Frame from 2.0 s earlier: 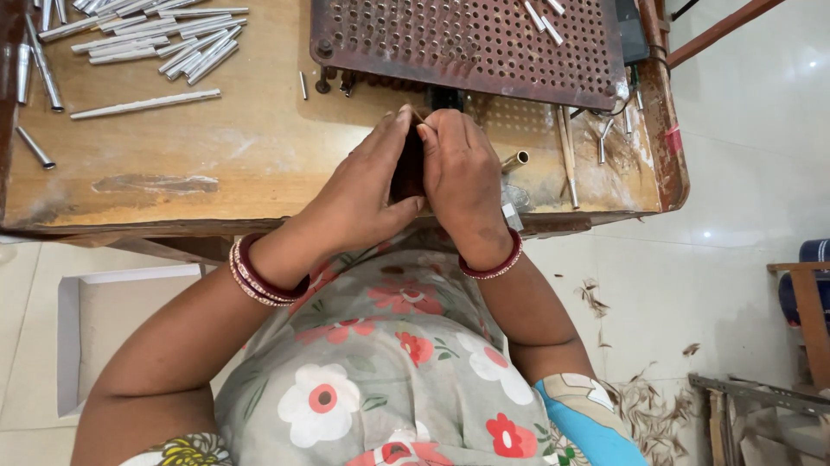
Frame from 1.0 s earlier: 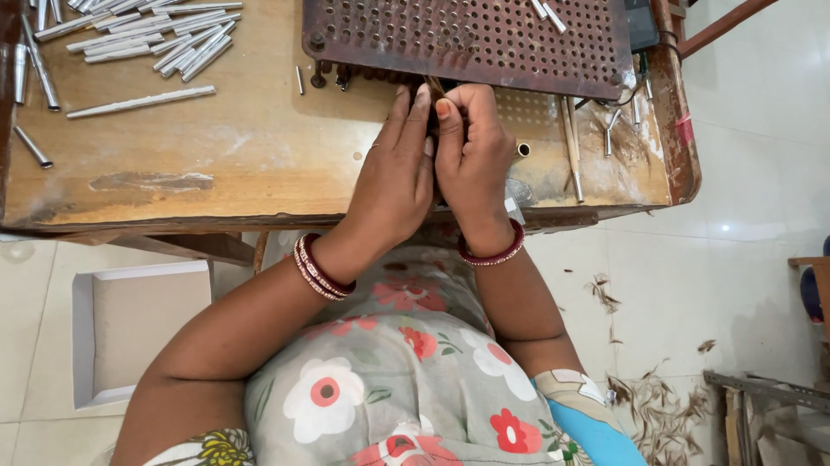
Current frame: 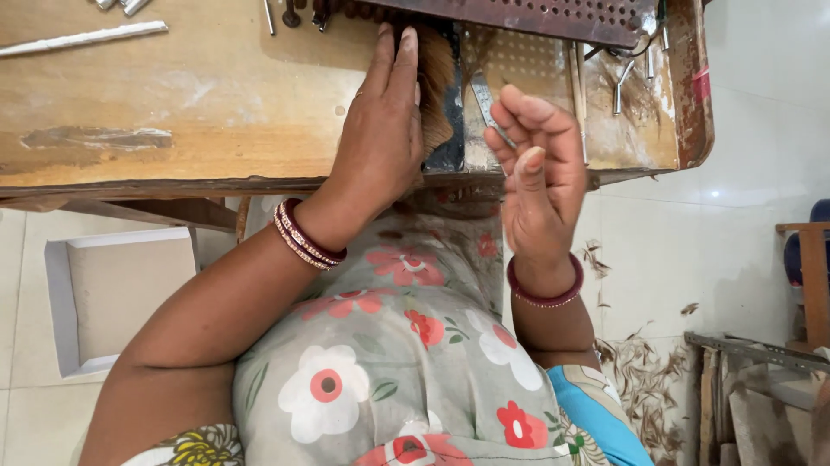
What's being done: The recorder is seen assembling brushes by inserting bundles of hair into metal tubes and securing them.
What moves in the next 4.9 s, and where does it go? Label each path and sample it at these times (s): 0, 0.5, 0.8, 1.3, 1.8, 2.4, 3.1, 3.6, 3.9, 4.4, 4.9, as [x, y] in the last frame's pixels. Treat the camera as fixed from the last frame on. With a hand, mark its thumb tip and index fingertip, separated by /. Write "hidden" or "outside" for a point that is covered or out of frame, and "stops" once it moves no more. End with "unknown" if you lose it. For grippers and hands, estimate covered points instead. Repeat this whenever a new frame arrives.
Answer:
large bundle of brown hair: [433, 91] [437, 94] [433, 99] [422, 78] [429, 82] [431, 72] stops
left hand: [409, 92]/[406, 27] [415, 87]/[414, 22] [414, 76]/[416, 16] [439, 73]/[410, 15] [409, 83]/[409, 22] [410, 78]/[411, 19] [412, 79]/[420, 28] [411, 83]/[421, 27] [412, 75]/[418, 20] [410, 81]/[420, 20] [406, 84]/[418, 18]
right hand: [537, 153]/[528, 104] [528, 77]/[494, 28] [526, 74]/[491, 32] [510, 60]/[458, 19] [566, 82]/[511, 53] [422, 171]/[420, 170] [435, 152]/[436, 138] [433, 170]/[451, 139] stops

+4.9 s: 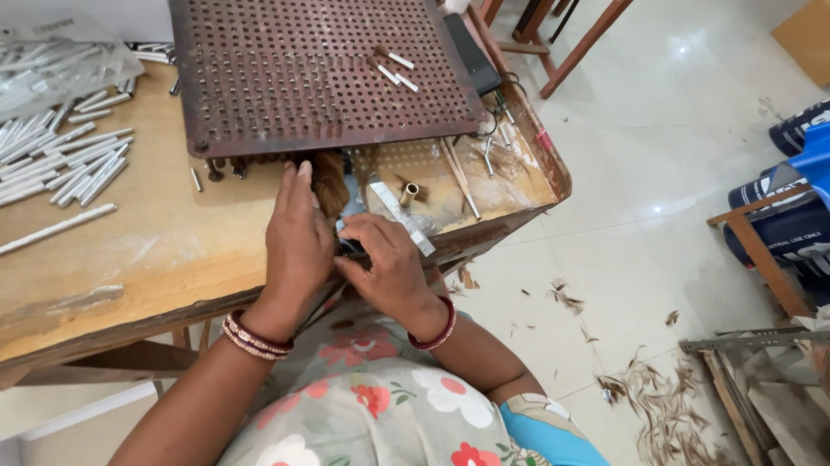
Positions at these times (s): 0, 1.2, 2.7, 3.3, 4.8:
right hand: [341, 262]/[347, 233] [340, 262]/[350, 236] [391, 187]/[363, 164] [371, 172]/[339, 151] [374, 160]/[337, 144]

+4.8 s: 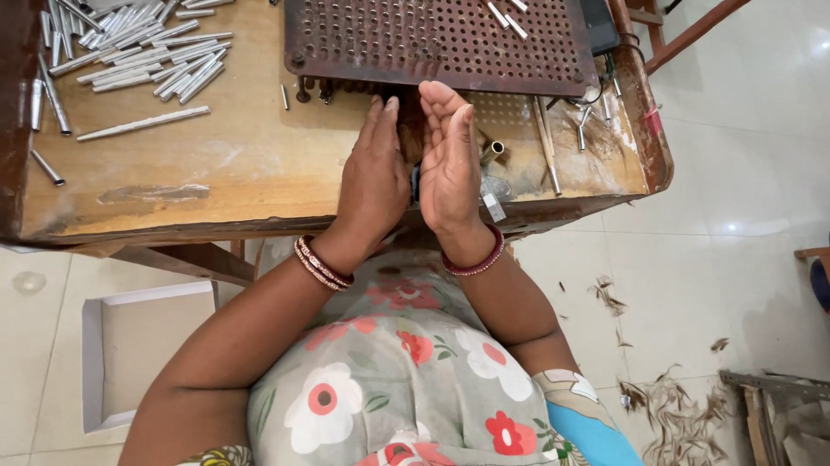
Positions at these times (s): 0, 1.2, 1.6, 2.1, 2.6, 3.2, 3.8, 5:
large bundle of brown hair: [410, 136] [411, 138] [414, 137] [413, 137] [410, 149] stops
thick tuft of dark brown hair: hidden hidden hidden hidden [420, 129] [433, 120] [546, 125] [507, 134]
right hand: [471, 113]/[435, 88] [433, 146]/[444, 107] [418, 176]/[429, 95] [411, 164]/[415, 100] [411, 144]/[410, 115] [424, 133]/[426, 122] [542, 138]/[545, 127] [506, 85]/[486, 70]

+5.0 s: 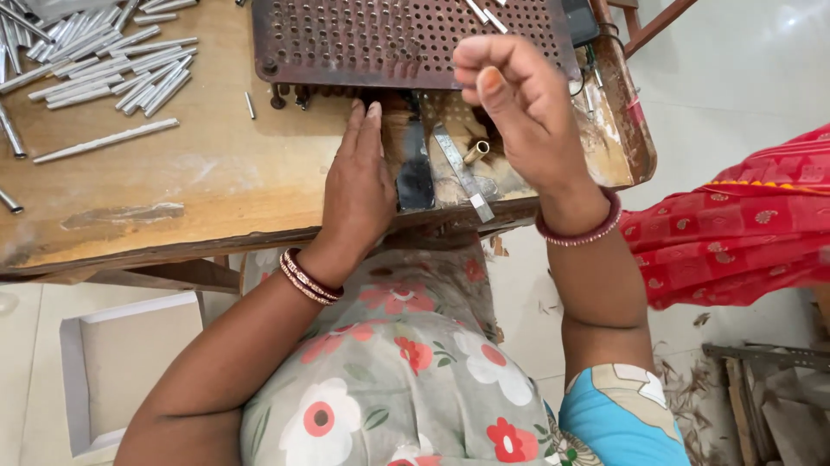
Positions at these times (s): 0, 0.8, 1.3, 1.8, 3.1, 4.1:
large bundle of brown hair: [390, 146] [391, 145] [392, 145] [393, 146] [377, 130] [365, 142]
left hand: [373, 157]/[372, 105] [378, 149]/[373, 99] [380, 148]/[375, 100] [376, 161]/[371, 108] [371, 160]/[364, 113] [349, 161]/[355, 122]
right hand: [488, 78]/[467, 62] [461, 109]/[411, 90] [457, 106]/[404, 90] [430, 184]/[428, 160] [398, 184]/[388, 157] [431, 150]/[399, 118]

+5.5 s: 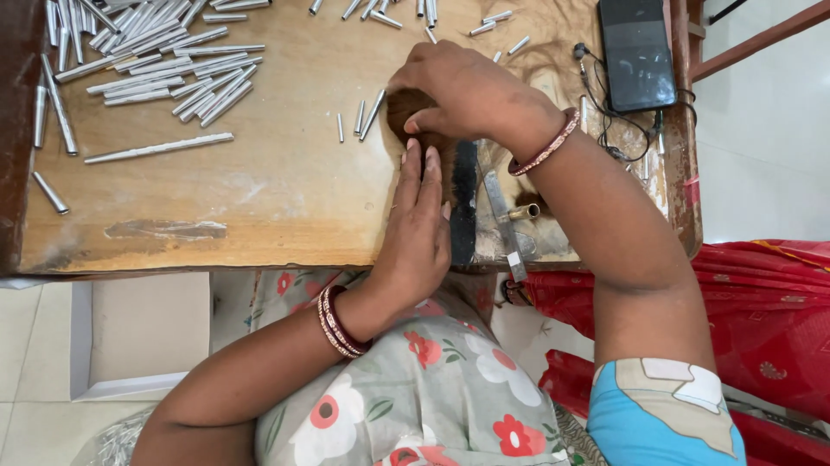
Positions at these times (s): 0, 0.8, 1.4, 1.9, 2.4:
large bundle of brown hair: [418, 136] [435, 145] [440, 142] [438, 135] [432, 132]
small bunch of short silver tubes: [443, 81] [443, 81] [443, 81] [450, 77] [425, 24]
right hand: [412, 125]/[396, 87] [481, 123]/[467, 104] [489, 145]/[487, 116] [465, 84]/[451, 61] [426, 87]/[435, 76]

